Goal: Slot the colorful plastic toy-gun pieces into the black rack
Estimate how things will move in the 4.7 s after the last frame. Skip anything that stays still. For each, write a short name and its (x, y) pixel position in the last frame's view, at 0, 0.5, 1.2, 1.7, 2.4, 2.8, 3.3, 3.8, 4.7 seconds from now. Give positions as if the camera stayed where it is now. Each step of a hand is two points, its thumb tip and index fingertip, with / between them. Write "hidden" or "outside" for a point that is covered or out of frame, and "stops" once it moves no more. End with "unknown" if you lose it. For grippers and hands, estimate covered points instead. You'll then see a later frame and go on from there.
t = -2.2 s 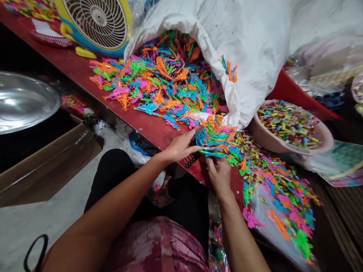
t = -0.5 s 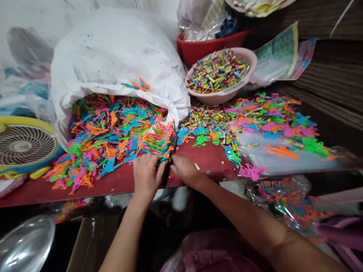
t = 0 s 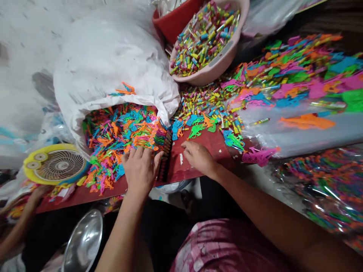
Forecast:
black rack with toy guns: (154, 147) (156, 147) (156, 149) (153, 147) (159, 161) (165, 150) (165, 147) (163, 147) (162, 148)
pink and orange toy gun: hidden hidden hidden hidden hidden hidden (270, 99) (211, 165) (204, 147)
left hand: (161, 153)/(152, 156) (159, 150)/(152, 155) (155, 164)/(153, 161) (153, 161)/(153, 163) (161, 171)/(159, 179) (185, 166)/(183, 163) (188, 169)/(190, 163) (200, 168)/(199, 150) (156, 164)/(144, 157)
right hand: (186, 150)/(181, 148) (182, 156)/(182, 157) (163, 160)/(165, 159) (163, 160)/(164, 158) (262, 126)/(256, 123) (309, 89)/(299, 87) (286, 101)/(285, 99) (214, 169)/(222, 167) (191, 157)/(196, 153)

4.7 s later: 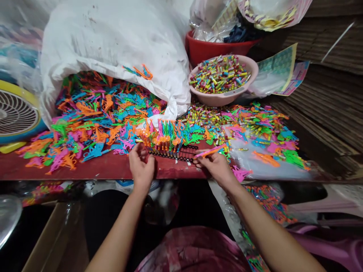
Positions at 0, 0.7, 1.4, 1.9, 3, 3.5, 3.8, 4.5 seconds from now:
black rack with toy guns: (167, 141) (171, 147) (170, 147) (171, 146) (162, 143) (154, 141) stops
pink and orange toy gun: (208, 153) (197, 147) (192, 143) hidden hidden hidden hidden hidden
left hand: (153, 154)/(142, 144) (160, 162)/(149, 149) (159, 161)/(150, 148) (158, 161)/(151, 149) (144, 154)/(141, 157) (138, 148)/(136, 149) stops
right hand: (196, 157)/(196, 156) (190, 155)/(196, 163) (188, 155)/(195, 161) (188, 157)/(193, 162) (199, 168)/(192, 164) (224, 142)/(220, 140) (201, 150)/(195, 149) (190, 153)/(182, 151)

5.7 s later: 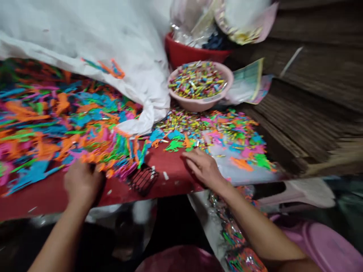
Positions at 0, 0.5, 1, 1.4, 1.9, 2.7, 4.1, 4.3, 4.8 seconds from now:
black rack with toy guns: (122, 160) (124, 159) (129, 155) (130, 156) (131, 157) (125, 159) (132, 158) (128, 157) (128, 157)
pink and orange toy gun: hidden hidden hidden (165, 151) (149, 159) (154, 160) (144, 165) (139, 168) (134, 172)
left hand: (104, 163)/(101, 168) (106, 165)/(102, 171) (101, 162)/(102, 162) (103, 163)/(102, 161) (136, 181)/(110, 170) (117, 180)/(116, 171) (116, 180)/(117, 168) (114, 181)/(116, 169) (116, 180)/(117, 172)
right hand: (191, 159)/(184, 155) (227, 132)/(223, 130) unknown

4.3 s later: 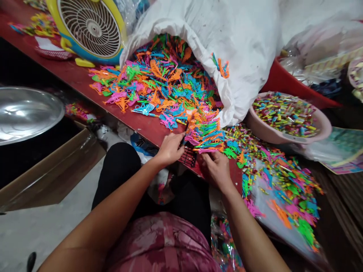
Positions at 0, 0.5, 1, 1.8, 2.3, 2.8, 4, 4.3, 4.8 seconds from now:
black rack with toy guns: (201, 138) (200, 137) (190, 132) (217, 144) (218, 145) (218, 145) (218, 145) (219, 152) (217, 151)
pink and orange toy gun: (206, 150) (199, 150) hidden hidden hidden hidden hidden hidden hidden
pink and orange toy gun: hidden hidden hidden hidden (243, 178) (229, 176) (242, 173) (244, 177) (240, 172)
left hand: (183, 147)/(186, 140) (184, 147)/(185, 142) (183, 146)/(176, 144) (209, 166)/(204, 156) (239, 200)/(232, 202) (223, 197)/(212, 200) (201, 145)/(198, 125) (198, 152)/(195, 139) (198, 153)/(195, 143)
right hand: (203, 153)/(201, 156) (199, 152)/(197, 152) (258, 183)/(254, 178) (291, 196)/(284, 192) (238, 193)/(234, 182) (226, 198)/(224, 187) (226, 172)/(224, 173) (229, 179)/(226, 185) (229, 176)/(226, 181)

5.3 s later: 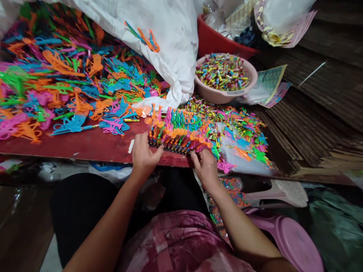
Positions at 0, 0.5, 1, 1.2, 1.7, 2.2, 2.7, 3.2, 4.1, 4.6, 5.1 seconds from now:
black rack with toy guns: (177, 134) (174, 133) (173, 128) (168, 128) (167, 126) (164, 124) (162, 124) (167, 127) (170, 127) stops
orange toy gun: (243, 154) (243, 154) (243, 154) (243, 154) (243, 154) (243, 154) (243, 154) (243, 154) (236, 148) (222, 145) (218, 150)
left hand: (161, 145)/(153, 137) (159, 145)/(153, 139) (147, 137)/(143, 130) (146, 135)/(142, 132) (146, 131)/(142, 134) (143, 130)/(139, 133) (143, 129)/(139, 132) (144, 131)/(138, 137) (143, 136)/(138, 130) (144, 148)/(142, 141) (152, 154)/(147, 146)
right hand: (193, 152)/(194, 157) (191, 151)/(189, 149) (197, 157)/(192, 150) (207, 156)/(201, 153) (212, 157)/(206, 156) (221, 159)/(215, 157) (225, 158)/(219, 155) (257, 154)/(253, 151) (250, 153)/(248, 150) (231, 143)/(226, 140) unknown

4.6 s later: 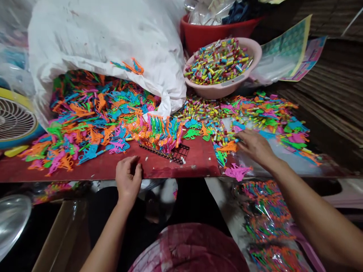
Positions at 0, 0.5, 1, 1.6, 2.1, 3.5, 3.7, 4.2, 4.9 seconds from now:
black rack with toy guns: (161, 138) (161, 138) (161, 138) (161, 138) (160, 139) (151, 144) (151, 146) (154, 144) (153, 143)
orange toy gun: (228, 147) (218, 154) (204, 164) (188, 158) (197, 140) (173, 153) (176, 144) (166, 158) (157, 164)
left hand: (139, 164)/(138, 158) (144, 170)/(141, 163) (195, 184)/(191, 166) (185, 173)/(183, 167) (170, 158)/(162, 156) (149, 163)/(145, 165) (147, 165)/(143, 166) (144, 165)/(143, 163) (144, 165)/(142, 163)

